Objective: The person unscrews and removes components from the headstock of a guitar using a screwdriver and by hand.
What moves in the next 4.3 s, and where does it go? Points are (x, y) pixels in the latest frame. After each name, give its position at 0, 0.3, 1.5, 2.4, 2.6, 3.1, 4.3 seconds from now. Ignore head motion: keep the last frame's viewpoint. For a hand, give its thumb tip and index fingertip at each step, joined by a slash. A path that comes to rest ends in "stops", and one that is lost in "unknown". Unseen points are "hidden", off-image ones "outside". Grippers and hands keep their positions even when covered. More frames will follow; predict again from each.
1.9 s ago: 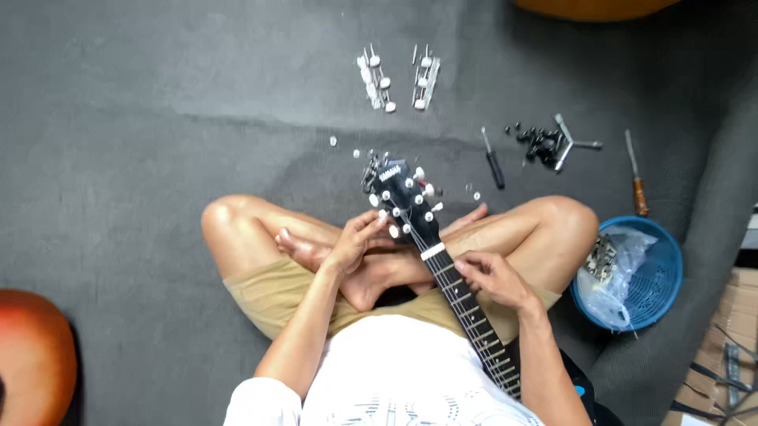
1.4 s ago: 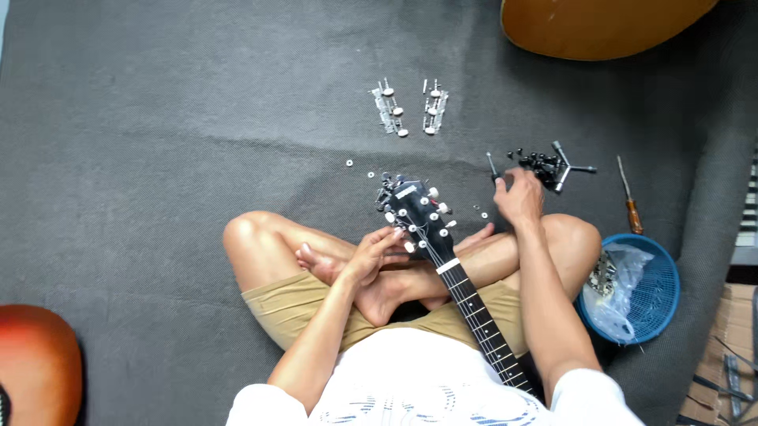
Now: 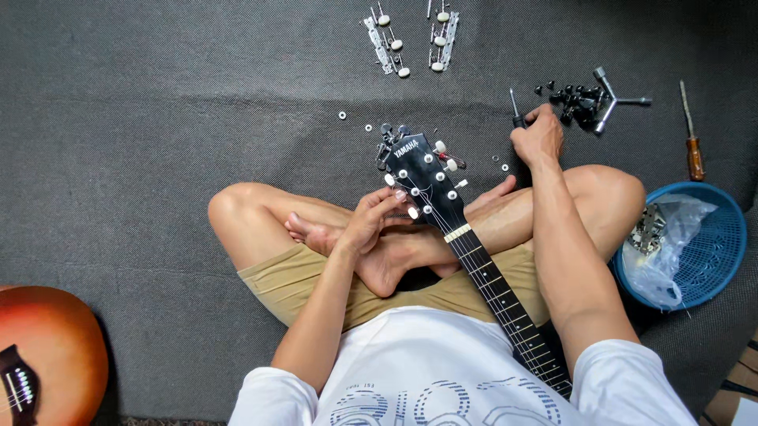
left hand: (404, 194)/(409, 198) (419, 211)/(419, 212) (421, 214)/(420, 210) (423, 210)/(418, 210) (412, 206)/(418, 216) (423, 211)/(421, 216) (420, 215)/(418, 210)

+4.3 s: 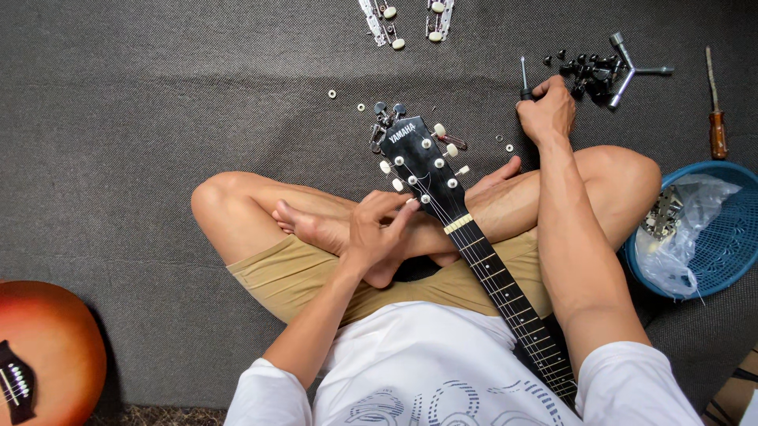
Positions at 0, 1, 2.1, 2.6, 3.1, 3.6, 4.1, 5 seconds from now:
left hand: (415, 205)/(413, 200) (403, 190)/(414, 214) (411, 191)/(415, 219) (417, 201)/(413, 206) (414, 193)/(419, 217) (417, 205)/(412, 203) (410, 191)/(413, 218) (415, 191)/(420, 212)

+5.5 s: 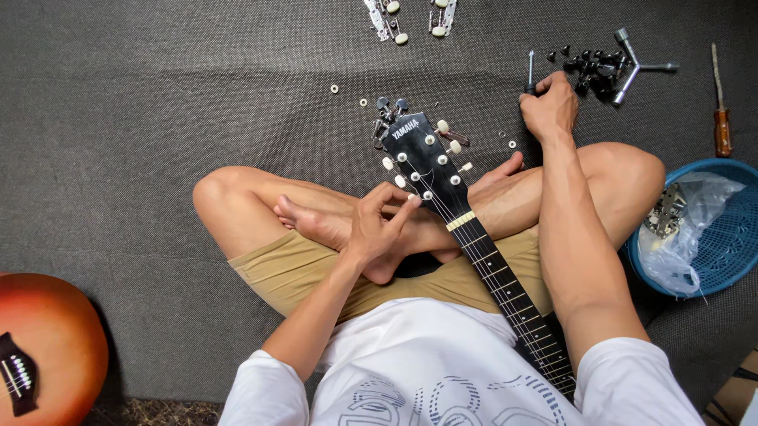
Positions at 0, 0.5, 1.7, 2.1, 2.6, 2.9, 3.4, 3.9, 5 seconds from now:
left hand: (416, 200)/(408, 205) (411, 189)/(416, 215) (413, 195)/(413, 209) (403, 189)/(418, 208) (414, 195)/(413, 210) (413, 200)/(412, 203) (420, 190)/(419, 211) (414, 189)/(424, 211) (413, 199)/(415, 198)

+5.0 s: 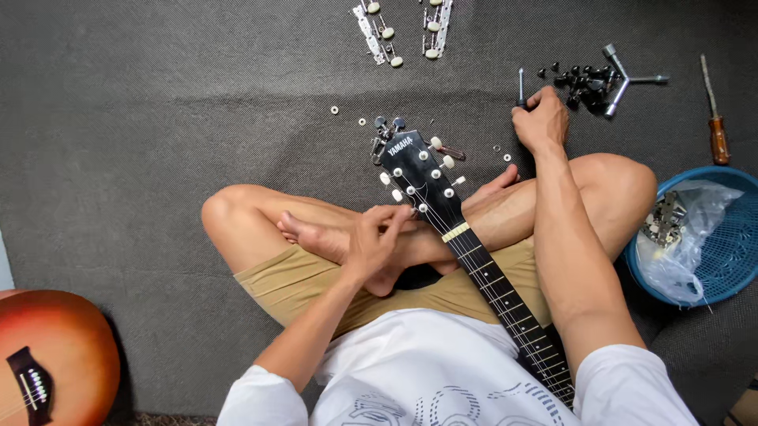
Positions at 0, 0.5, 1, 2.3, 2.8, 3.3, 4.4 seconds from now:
black Yamaha guitar: (422, 179) (422, 177) (405, 181) (407, 177) (410, 182) (410, 174) (401, 175)
left hand: (408, 212)/(411, 211) (415, 216)/(412, 211) (407, 213)/(400, 196) (396, 215)/(391, 207) (404, 206)/(421, 228) (403, 197)/(416, 216) (402, 212)/(400, 208)
right hand: (518, 111)/(529, 105) (525, 105)/(534, 105) (447, 202)/(449, 201) (418, 211)/(416, 210) (412, 215)/(416, 216) (411, 212)/(415, 214) (415, 209)/(416, 210)

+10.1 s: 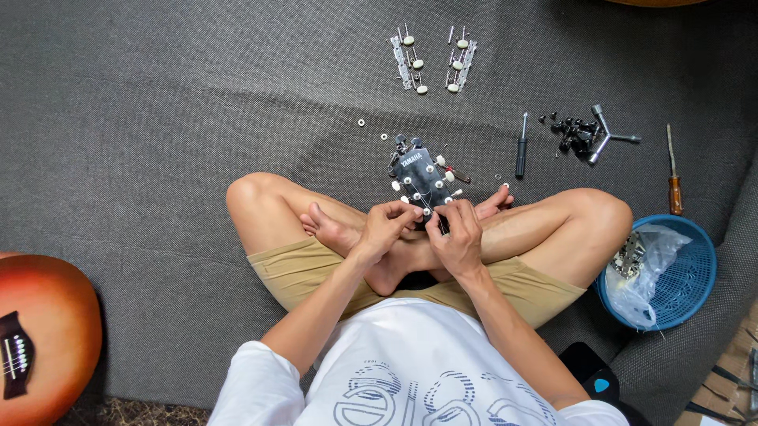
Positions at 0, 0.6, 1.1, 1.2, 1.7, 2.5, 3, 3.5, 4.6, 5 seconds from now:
left hand: (419, 213)/(422, 212) (422, 211)/(423, 210) (426, 228)/(428, 226) (424, 227)/(428, 225) (417, 220)/(417, 222) (411, 217)/(413, 214) (423, 218)/(423, 214) stops
right hand: (437, 212)/(437, 211) (435, 219)/(439, 221) (440, 215)/(443, 217) (439, 217)/(442, 218) (441, 214)/(443, 218) (444, 216)/(443, 215) (439, 221)/(437, 214) (435, 215)/(437, 215) (451, 222)/(451, 227) (505, 207)/(504, 212)

